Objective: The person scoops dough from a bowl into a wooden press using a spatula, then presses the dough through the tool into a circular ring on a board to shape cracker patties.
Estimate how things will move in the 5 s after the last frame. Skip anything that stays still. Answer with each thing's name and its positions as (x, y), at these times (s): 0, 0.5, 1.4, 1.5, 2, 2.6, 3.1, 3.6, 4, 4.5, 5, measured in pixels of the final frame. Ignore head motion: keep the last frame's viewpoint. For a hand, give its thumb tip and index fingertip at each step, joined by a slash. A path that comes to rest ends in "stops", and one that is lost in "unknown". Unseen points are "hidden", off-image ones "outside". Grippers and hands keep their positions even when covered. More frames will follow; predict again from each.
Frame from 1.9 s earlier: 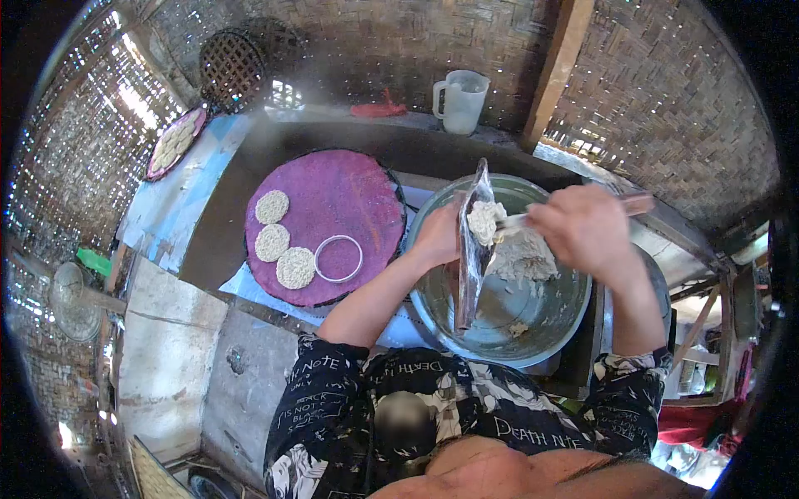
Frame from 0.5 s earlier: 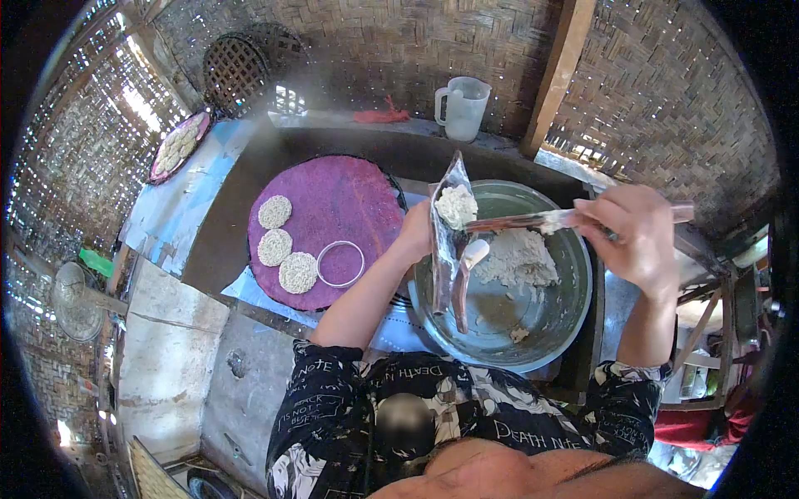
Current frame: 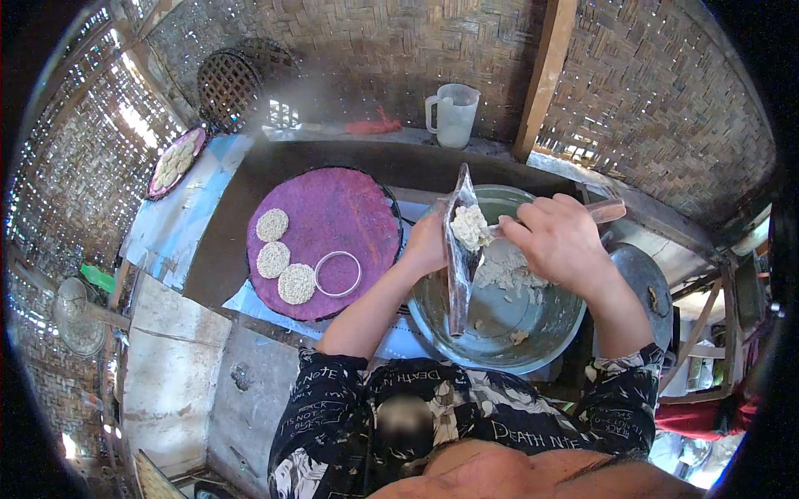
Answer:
wooden press body with metal cylinder: (461, 246) (452, 219) (454, 224) (439, 220) (339, 236) (322, 272) (309, 265) (252, 274) (308, 249) (302, 260) (310, 252)
wooden press plunger with white piston: (452, 287) (475, 270) (477, 276) (467, 280) (434, 307) (367, 274) (296, 254) (274, 239) (324, 219) (313, 234) (324, 235)
wooden-handled spatula: (549, 221) (496, 227) (512, 244) (506, 268) hidden hidden hidden hidden hidden hidden hidden
left hand: (471, 241)/(460, 213) (461, 206)/(450, 190) (453, 221)/(453, 210) (427, 209)/(440, 207) (387, 264)/(385, 232) (342, 295)/(337, 267) (331, 290)/(324, 264) (182, 229)/(220, 165) (240, 183)/(263, 178) (238, 200)/(253, 203) (258, 195)/(272, 208)
right hand: (526, 241)/(524, 233) (522, 251)/(523, 243) (516, 249)/(526, 241) (512, 273)/(518, 265) (485, 277)/(419, 290) (355, 327)/(379, 234) (311, 330)/(308, 256) (340, 255)/(321, 287) (367, 218)/(365, 266) (347, 235)/(352, 271) (351, 235)/(370, 259)

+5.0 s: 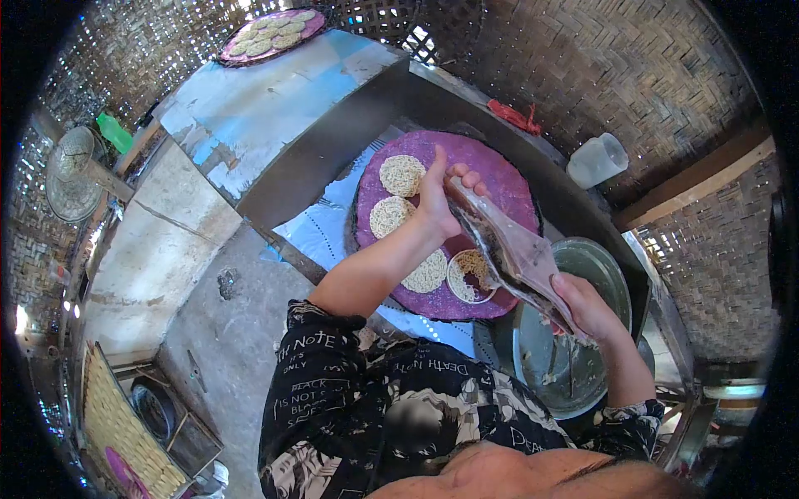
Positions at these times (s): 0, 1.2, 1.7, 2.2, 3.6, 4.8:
wooden press body with metal cylinder: (489, 259) (433, 241) (326, 245) (334, 243) (479, 221) (485, 186)
wooden press plunger with white piston: (518, 252) (418, 213) (292, 232) (295, 229) (498, 210) (513, 198)
white ring mold: (472, 276) (472, 276) (475, 278) (458, 223) (452, 225) (452, 225)
left hand: (437, 145)/(454, 174) (447, 212)/(439, 200) (360, 217)/(348, 202) (362, 206)/(353, 192) (403, 107)/(446, 113) (466, 185)/(463, 204)
right hand: (555, 275)/(542, 296) (508, 258)/(508, 251) (500, 268)/(508, 268) (484, 215)/(491, 218) (532, 222)/(518, 260) (541, 243)/(526, 257)

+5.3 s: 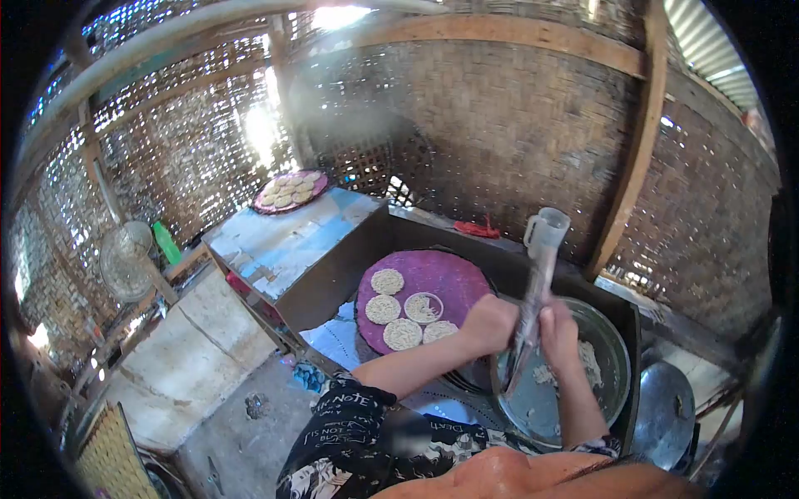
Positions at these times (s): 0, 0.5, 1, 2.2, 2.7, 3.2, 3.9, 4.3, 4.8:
wooden press body with metal cylinder: (522, 327) (563, 372) (539, 329) (527, 329) (514, 332) (505, 331) (489, 334) (480, 321) (570, 345)
wooden press plunger with white piston: (537, 306) (607, 398) (608, 332) (584, 331) (574, 329) (559, 324) (548, 327) (529, 329) (568, 370)
wooden-handled spatula: hidden hidden (605, 447) (585, 390) (547, 379) (556, 369) (544, 366) (550, 381) (643, 357)
left hand: (518, 328)/(510, 319) (538, 377)/(546, 366) (563, 321)/(560, 292) (548, 345)/(540, 316) (542, 346)/(533, 322) (535, 335)/(525, 316) (522, 341)/(512, 318) (504, 326)/(505, 315) (576, 348)/(576, 320)
right hand: (539, 311)/(544, 300) (620, 373)/(633, 352) (634, 346)/(643, 343) (595, 385)/(592, 384) (552, 383)/(549, 378) (560, 372)/(559, 379) (550, 374)/(552, 371) (564, 386)/(565, 387) (661, 355)/(650, 372)

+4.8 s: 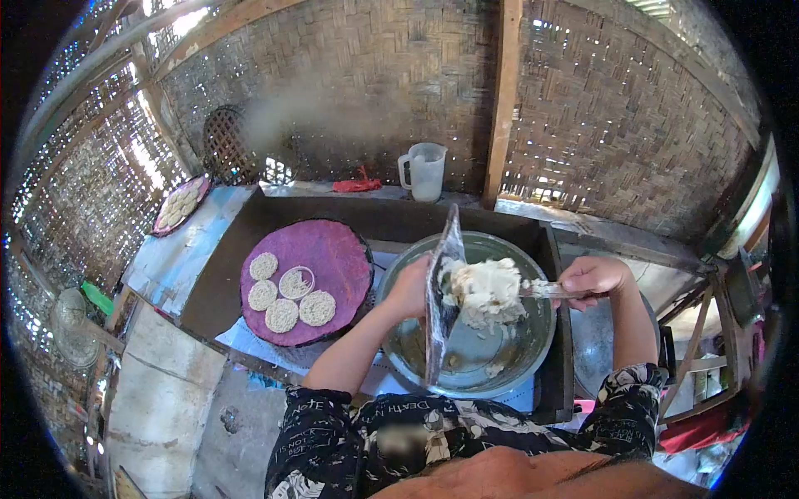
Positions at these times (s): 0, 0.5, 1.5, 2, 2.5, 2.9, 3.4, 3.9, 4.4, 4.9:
wooden press body with metal cylinder: (442, 289) (447, 288) (424, 272) (438, 278) (427, 274) (441, 281) (438, 274) (420, 266) (443, 276) (428, 264)
wooden press plunger with white piston: (447, 318) (452, 336) (433, 323) (437, 335) (438, 329) (433, 335) (425, 328) (433, 328) (433, 334) (440, 326)
wooden-handled spatula: (539, 289) (516, 258) (512, 228) (511, 236) (516, 239) (505, 244) (511, 235) (512, 235) (506, 232) (517, 229)
left hand: (450, 292)/(444, 260) (460, 283)/(454, 267) (431, 264)/(427, 256) (446, 277)/(442, 259) (431, 264)/(432, 256) (449, 277)/(441, 264) (447, 275)/(438, 259) (426, 249)/(436, 244) (455, 274)/(451, 254) (435, 260)/(432, 248)
right hand: (563, 285)/(556, 306) (496, 285)/(492, 273) (514, 236)/(521, 226) (498, 251)/(504, 241) (522, 246)/(532, 238) (487, 259)/(489, 253) (509, 247)/(513, 241) (518, 240)/(528, 234) (481, 259)/(488, 249) (524, 238)/(531, 226)

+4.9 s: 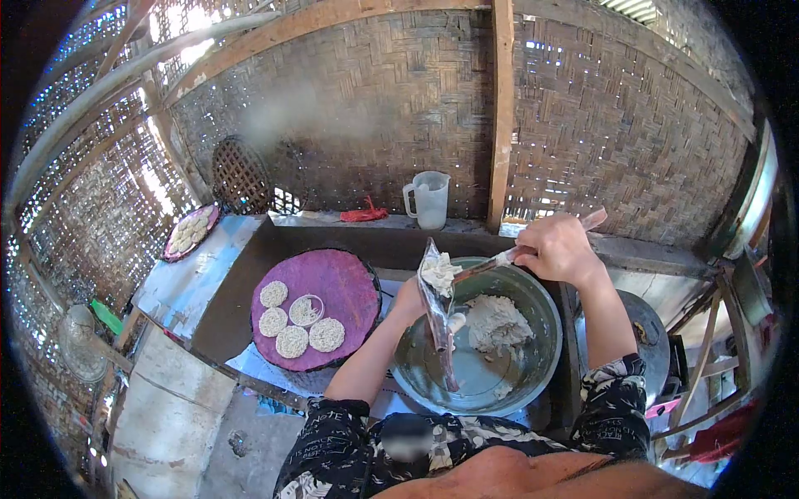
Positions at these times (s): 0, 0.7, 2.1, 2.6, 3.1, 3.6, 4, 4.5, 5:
wooden press body with metal cylinder: (434, 289) (414, 283) (442, 288) (344, 278) (319, 309) (261, 300) (255, 281) (258, 273) (281, 286)
wooden press plunger with white piston: (447, 349) (447, 330) (456, 342) (422, 328) (393, 305) (251, 292) (260, 263) (271, 247) (289, 264)
wooden-handled spatula: (518, 252) (494, 250) (487, 302) (501, 358) stops
left hand: (441, 285)/(438, 275) (429, 280)/(431, 268) (447, 293)/(440, 279) (378, 286)/(374, 270) (335, 324)/(338, 291) (278, 318)/(269, 295) (270, 292)/(261, 269) (220, 224)/(247, 197) (244, 233)/(254, 237)
right hand: (524, 260)/(529, 248) (507, 270)/(508, 257) (486, 306)/(494, 300) (476, 318)/(466, 308) (394, 303)/(381, 289) (261, 347)/(253, 287) (268, 303)/(287, 273) (300, 264)/(304, 294) (305, 276)/(320, 298)

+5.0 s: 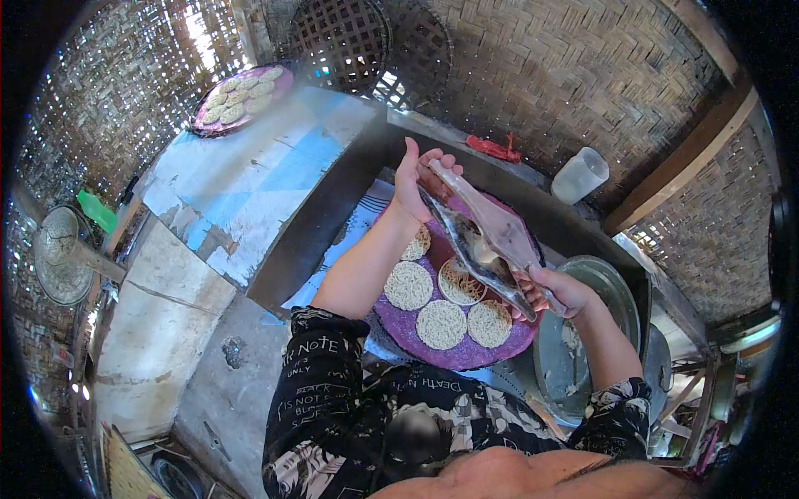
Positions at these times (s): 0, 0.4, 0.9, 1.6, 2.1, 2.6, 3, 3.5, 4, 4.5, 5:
wooden press body with metal cylinder: (472, 258) (491, 273) (475, 270) (433, 252) (334, 272) (340, 273) (342, 278) (335, 285) (409, 291) (498, 311) (490, 333)
wooden press plunger with white piston: (497, 231) (513, 247) (492, 250) (410, 222) (298, 264) (304, 256) (303, 259) (294, 271) (397, 262) (545, 301) (514, 315)
white ring mold: (462, 281) (462, 281) (462, 281) (462, 281) (464, 281) (530, 281) (528, 289) (471, 330) stops
left hand: (404, 139)/(432, 157) (430, 155)/(449, 176) (407, 151)/(426, 177) (431, 220)/(436, 215) (348, 243)/(351, 230) (360, 245)/(363, 230) (365, 249)/(367, 232) (356, 256)/(356, 236) (415, 275)/(407, 253) (449, 128)/(540, 155) (434, 209)/(467, 218)
right hand: (532, 267)/(510, 284) (546, 282)/(532, 308) (521, 292)/(515, 304) (507, 269)/(508, 256) (489, 280)/(494, 280) (549, 284)/(552, 286) (549, 284)/(557, 288) (539, 309)/(532, 311) (518, 384)/(497, 365) (579, 327)/(527, 342) (548, 330)/(527, 362)

